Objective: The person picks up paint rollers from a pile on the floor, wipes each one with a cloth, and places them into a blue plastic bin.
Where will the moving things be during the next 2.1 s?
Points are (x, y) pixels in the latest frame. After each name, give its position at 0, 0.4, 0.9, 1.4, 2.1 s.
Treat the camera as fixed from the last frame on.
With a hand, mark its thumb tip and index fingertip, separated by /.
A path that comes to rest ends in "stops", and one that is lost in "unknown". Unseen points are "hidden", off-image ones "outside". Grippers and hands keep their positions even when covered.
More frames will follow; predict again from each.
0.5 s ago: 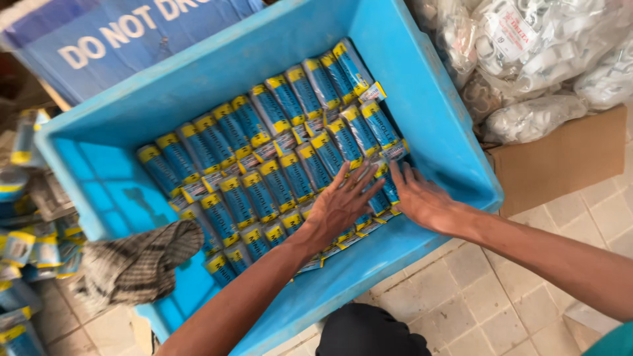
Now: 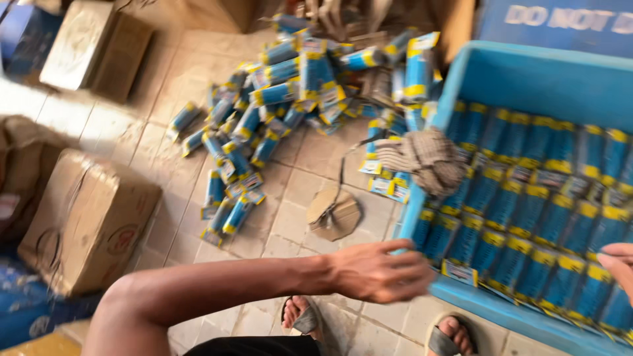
blue and yellow packaged paint roller: (265, 149) (265, 149) (265, 149) (279, 152) (396, 128)
left hand: (425, 291)/(433, 280) (295, 214)/(295, 213) (267, 168)/(263, 151) (269, 166)/(271, 147) (359, 129)/(374, 106)
right hand: (588, 246)/(587, 246) (352, 204)/(351, 201) (294, 155)/(278, 143) (299, 154)/(293, 149) (433, 145)/(431, 111)

